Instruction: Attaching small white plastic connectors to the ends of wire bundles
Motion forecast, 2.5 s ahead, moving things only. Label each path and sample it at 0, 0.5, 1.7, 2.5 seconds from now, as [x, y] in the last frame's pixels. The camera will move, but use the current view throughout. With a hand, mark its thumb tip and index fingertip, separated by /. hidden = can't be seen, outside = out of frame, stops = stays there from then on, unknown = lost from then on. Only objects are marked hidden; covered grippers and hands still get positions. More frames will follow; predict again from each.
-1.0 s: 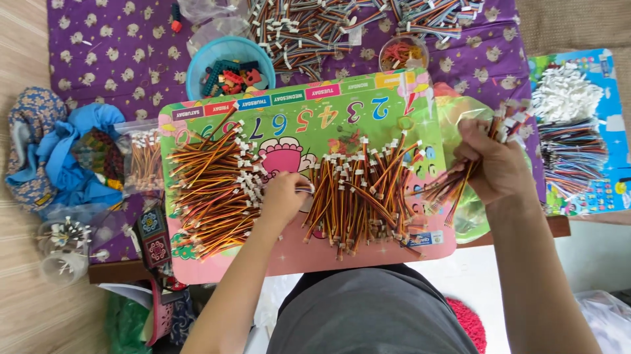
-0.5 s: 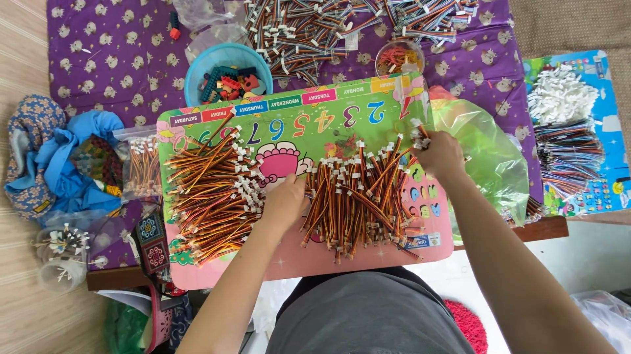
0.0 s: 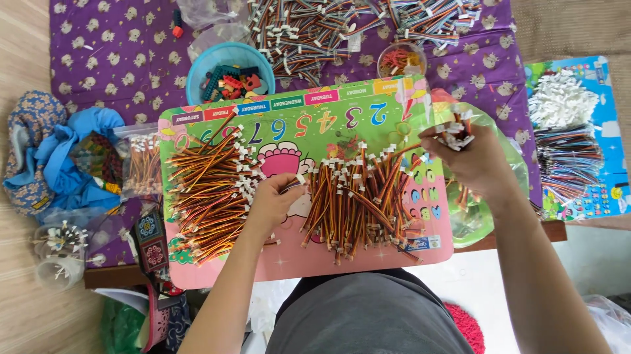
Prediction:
bunch of orange-brown wires with white connectors: [456, 148] [409, 163] [401, 187] [466, 152]
single wire with white connector: [287, 189] [304, 187] [340, 207] hidden
left hand: [303, 190]/[304, 181] [325, 188]/[326, 162] [352, 208]/[356, 189] [307, 192]/[309, 184]
right hand: [428, 148]/[427, 141] [374, 179]/[374, 170] [362, 199]/[356, 199] [438, 124]/[460, 129]

